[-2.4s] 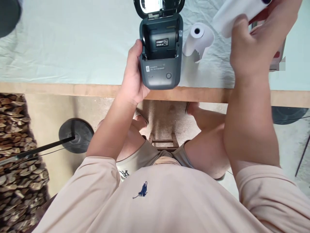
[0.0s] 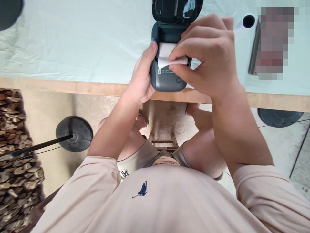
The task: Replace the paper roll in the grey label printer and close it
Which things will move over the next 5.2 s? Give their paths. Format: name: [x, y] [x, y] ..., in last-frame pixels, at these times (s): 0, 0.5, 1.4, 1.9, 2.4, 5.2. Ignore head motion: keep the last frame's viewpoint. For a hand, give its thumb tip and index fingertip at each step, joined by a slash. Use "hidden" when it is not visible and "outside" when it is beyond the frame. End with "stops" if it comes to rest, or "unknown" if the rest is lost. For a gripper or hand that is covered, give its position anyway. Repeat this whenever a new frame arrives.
grey label printer: [170, 57] [177, 58] [173, 58] [175, 60] [176, 61] [172, 56]
white paper roll with wide black core: [245, 24] [245, 24] [245, 24] hidden hidden [255, 24]
white paper roll with narrow core: [170, 55] [177, 63] [170, 76] [170, 78] [177, 56] [201, 55]
left hand: [155, 42]/[175, 49] [177, 78]/[176, 44] [149, 41]/[170, 41] [151, 39]/[176, 47] [154, 39]/[181, 44] [151, 39]/[172, 43]
right hand: [171, 66]/[172, 64] outside [183, 38]/[185, 17] [184, 40]/outside outside/[199, 11] [256, 15]/[256, 1]

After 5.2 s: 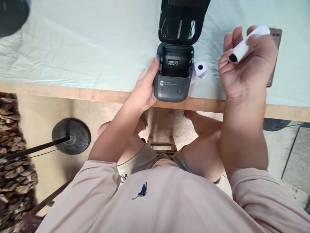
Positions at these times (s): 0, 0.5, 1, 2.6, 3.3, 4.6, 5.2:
white paper roll with wide black core: [248, 44] hidden hidden [168, 92] [180, 76] [227, 51] [229, 53]
white paper roll with narrow core: [200, 70] [200, 70] [200, 70] [200, 70] [200, 70] [200, 70] [208, 61]
left hand: [156, 56]/[175, 58] [157, 57]/[176, 58] [160, 59]/[178, 62] [153, 56]/[177, 64] [164, 64]/[178, 66] [159, 58]/[177, 59] [159, 58]/[176, 57]

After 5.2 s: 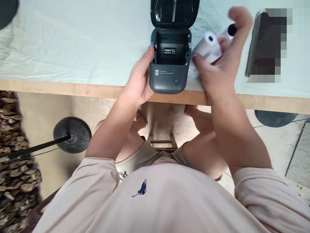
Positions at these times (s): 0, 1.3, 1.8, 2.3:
white paper roll with narrow core: [206, 48] [174, 66] [171, 80] [167, 79]
left hand: [152, 45]/[171, 43] [171, 73]/[171, 54] [165, 67]/[165, 31] [143, 45]/[162, 43]
right hand: [194, 62]/[213, 30] [206, 35]/[212, 15] [182, 52]/[187, 21] [179, 59]/[187, 18]

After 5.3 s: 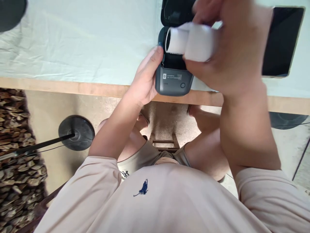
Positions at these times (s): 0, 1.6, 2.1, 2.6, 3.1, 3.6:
grey label printer: [175, 63] [172, 59] [176, 62] [182, 65] [180, 66] [182, 63]
white paper roll with wide black core: [190, 41] [166, 82] [168, 85] [187, 61] [184, 70] [261, 22]
left hand: [162, 47]/[179, 45] [155, 47]/[176, 45] [152, 46]/[168, 51] [162, 47]/[179, 45] [167, 52]/[181, 51] [166, 48]/[183, 44]
right hand: [189, 54]/[189, 34] [175, 61]/[181, 17] [178, 77]/[178, 20] [236, 5]/[220, 11] [192, 72]/[184, 47] [234, 43]/[246, 23]

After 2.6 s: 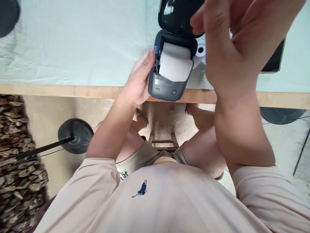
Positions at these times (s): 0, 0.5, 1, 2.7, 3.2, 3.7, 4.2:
grey label printer: [172, 65] [170, 66] [171, 63] [169, 64] [168, 66] [166, 61] [171, 65]
white paper roll with wide black core: [175, 61] [174, 69] [247, 19] hidden [229, 37] [229, 37] hidden
white paper roll with narrow core: [200, 53] [200, 53] [200, 53] hidden [178, 56] [165, 59] [171, 72]
left hand: [151, 47]/[168, 45] [156, 52]/[170, 51] [155, 48]/[171, 45] [153, 49]/[169, 51] [156, 52]/[165, 48] [161, 57]/[161, 48] [163, 78]/[170, 54]
right hand: [213, 5]/[201, 11] [182, 71]/[173, 47] [223, 41]/[234, 21] unknown

